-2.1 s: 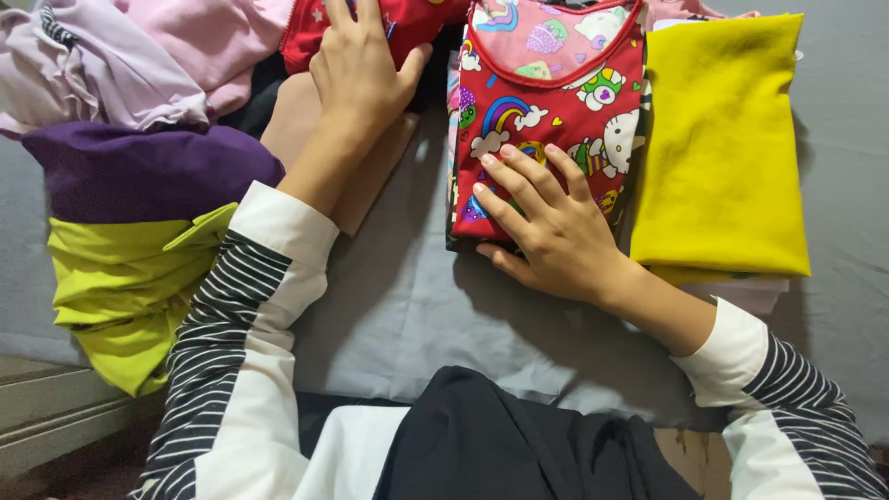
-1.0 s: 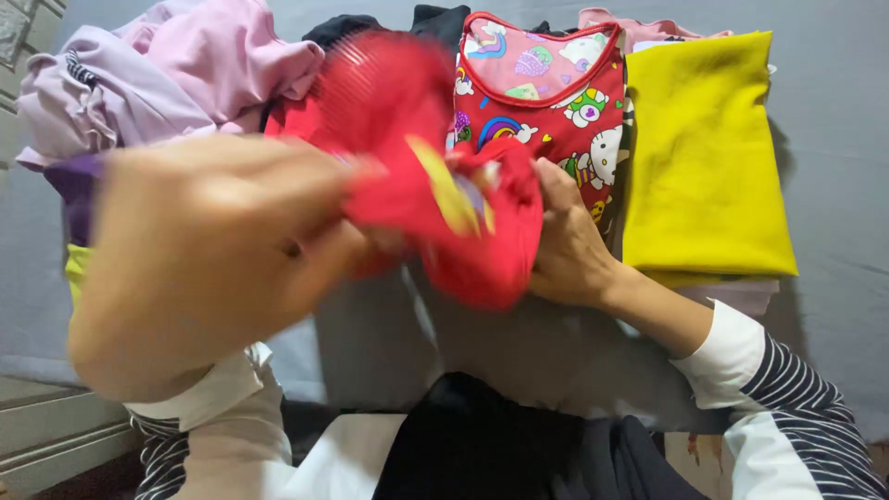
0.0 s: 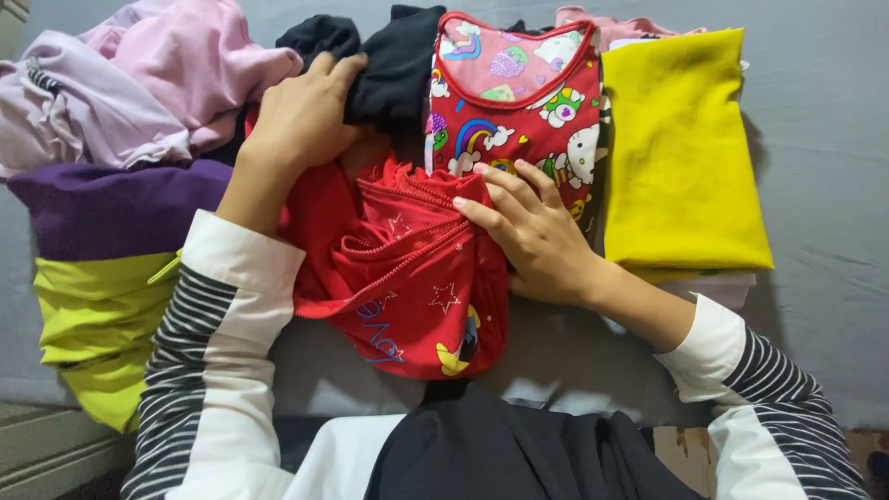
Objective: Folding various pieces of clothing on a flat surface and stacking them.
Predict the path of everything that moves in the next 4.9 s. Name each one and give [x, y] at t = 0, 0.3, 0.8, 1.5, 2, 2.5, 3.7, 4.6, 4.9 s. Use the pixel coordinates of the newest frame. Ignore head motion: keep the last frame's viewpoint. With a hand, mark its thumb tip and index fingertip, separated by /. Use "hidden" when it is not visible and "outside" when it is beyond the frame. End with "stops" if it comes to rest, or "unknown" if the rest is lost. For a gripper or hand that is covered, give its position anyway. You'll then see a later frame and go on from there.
red zip-up hoodie with stars: [403, 271] [403, 271] [403, 271] [403, 271] [402, 268] [412, 239] [473, 251] [492, 274] [526, 132]
black garment: [372, 67] [339, 80] [312, 89] [326, 68] stops
left hand: [367, 136]/[358, 65] [276, 117]/[289, 85] [249, 86]/[250, 87] [352, 153]/[333, 70] [366, 243]/[358, 213] [305, 147]/[309, 133] [481, 411]/[542, 238] [383, 285]/[374, 239] [326, 166]/[280, 80]
right hand: [490, 262]/[457, 207] [492, 260]/[461, 208] [490, 260]/[461, 208] [492, 254]/[461, 198] [476, 249]/[456, 204] [508, 251]/[523, 193] [541, 359]/[586, 210] [679, 293]/[704, 223] [793, 128]/[842, 131]

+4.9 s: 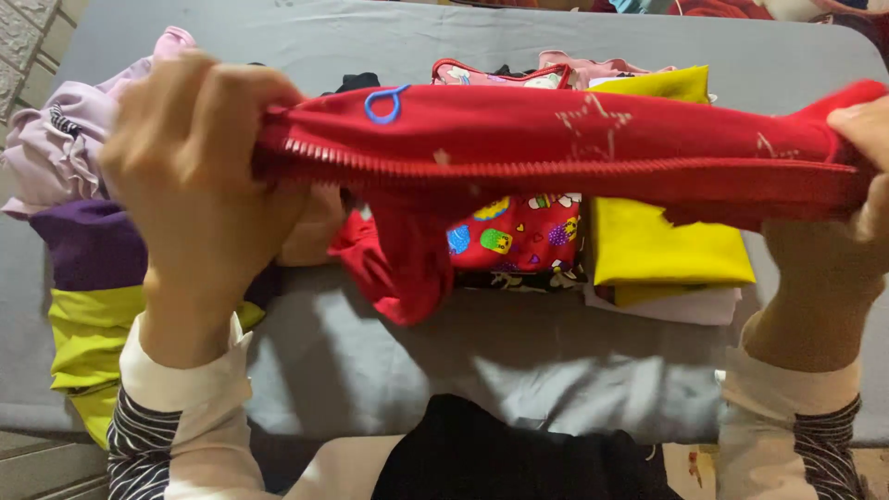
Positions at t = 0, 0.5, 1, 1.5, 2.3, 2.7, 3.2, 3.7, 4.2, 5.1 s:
red zip-up hoodie with stars: [514, 153] [465, 299] [465, 299] [465, 299] [466, 297] [469, 295] [475, 292] [465, 285] [462, 295] [470, 228]
left hand: [333, 184]/[294, 113] [373, 278]/[380, 208] [404, 167]/[390, 161] [401, 166]/[389, 161] [415, 201]/[409, 221] [405, 243]/[420, 243] [381, 193]/[364, 212] [301, 83]/[272, 44] [367, 229]/[358, 206] [327, 179]/[303, 160]
right hand: [751, 141]/[794, 142] [668, 277]/[652, 171] [509, 212]/[509, 145] [508, 213]/[507, 146] [508, 216]/[510, 148] [507, 215]/[509, 150] [509, 215]/[510, 149] [575, 264]/[577, 190] [588, 297]/[597, 260] [634, 203]/[632, 148]

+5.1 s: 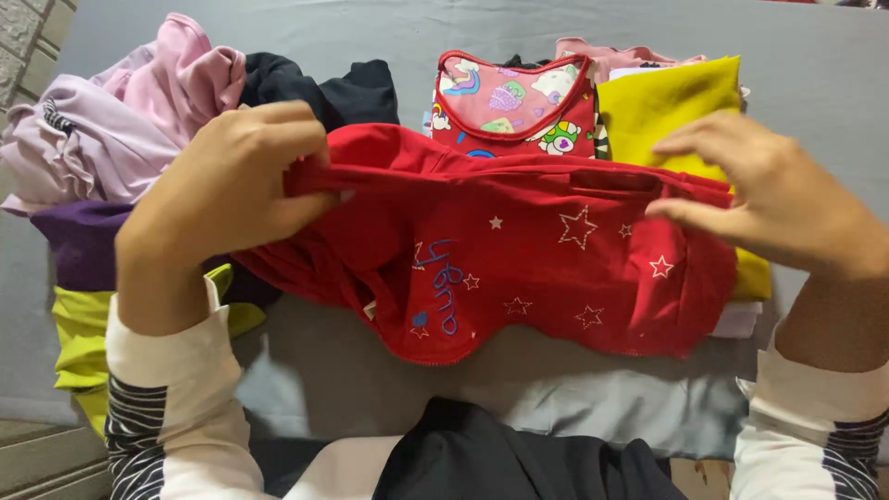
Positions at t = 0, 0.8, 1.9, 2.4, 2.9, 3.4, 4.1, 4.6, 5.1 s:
red zip-up hoodie with stars: [479, 250] [482, 259] [482, 267] [485, 300] [432, 59] [496, 242] [484, 247] [457, 232] [458, 240]
left hand: [327, 197]/[301, 179] [234, 384]/[266, 356] [322, 215]/[312, 200] [232, 308]/[188, 256] [119, 351]/[141, 308] [349, 439]/[405, 383] [365, 175]/[366, 161] unknown
right hand: [658, 221]/[657, 160] [721, 224]/[701, 230] [698, 260]/[700, 251] [760, 331]/[757, 215] [755, 191]/[730, 145] [709, 315]/[704, 261] [559, 180]/[590, 157] [570, 161]/[635, 166] [481, 263]/[487, 226]

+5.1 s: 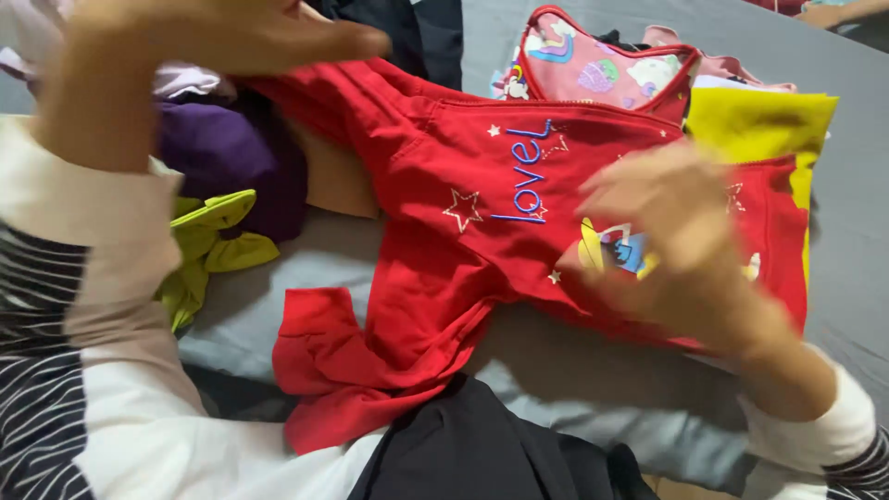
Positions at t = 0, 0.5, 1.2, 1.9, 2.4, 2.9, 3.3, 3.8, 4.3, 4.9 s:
red zip-up hoodie with stars: [533, 210] [539, 221] [579, 179] [587, 207] [572, 207] [576, 207] stops
right hand: [570, 243]/[597, 206] [427, 407]/[411, 334] [687, 192]/[692, 180] [671, 244]/[674, 229] [632, 261]/[634, 246] [632, 265]/[645, 251] [629, 261]/[651, 244] [627, 268]/[637, 256] [634, 264]/[650, 247] [630, 259]/[647, 249]

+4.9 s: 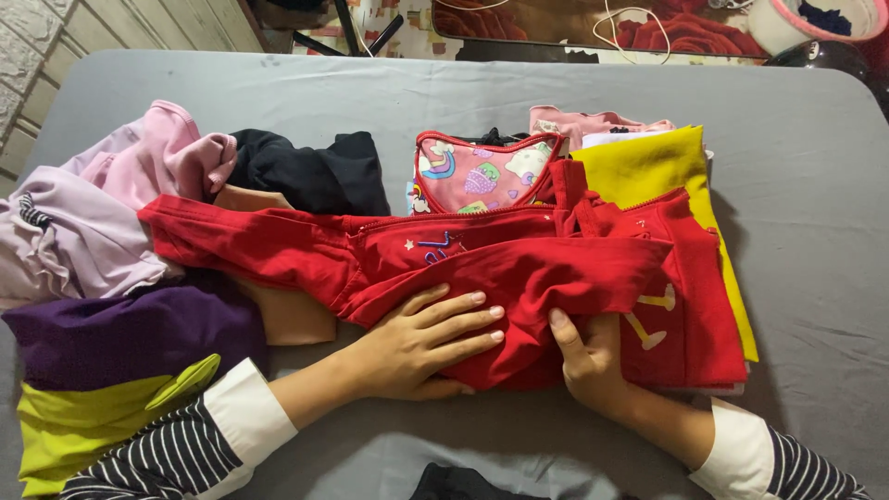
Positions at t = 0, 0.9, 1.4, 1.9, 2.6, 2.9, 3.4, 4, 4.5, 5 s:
left hand: [477, 393]/[500, 340] [476, 396]/[500, 341] [477, 386]/[498, 327] [467, 402]/[482, 335] [474, 374]/[492, 315] [474, 373]/[491, 314] [448, 409]/[429, 380] [471, 370]/[494, 326] stops
right hand: [552, 309]/[564, 296] [556, 313]/[565, 292] [552, 313]/[562, 291] [549, 309]/[559, 295] [547, 310]/[555, 289] [546, 311]/[554, 289] [547, 314]/[549, 305] [545, 310]/[547, 294] stops

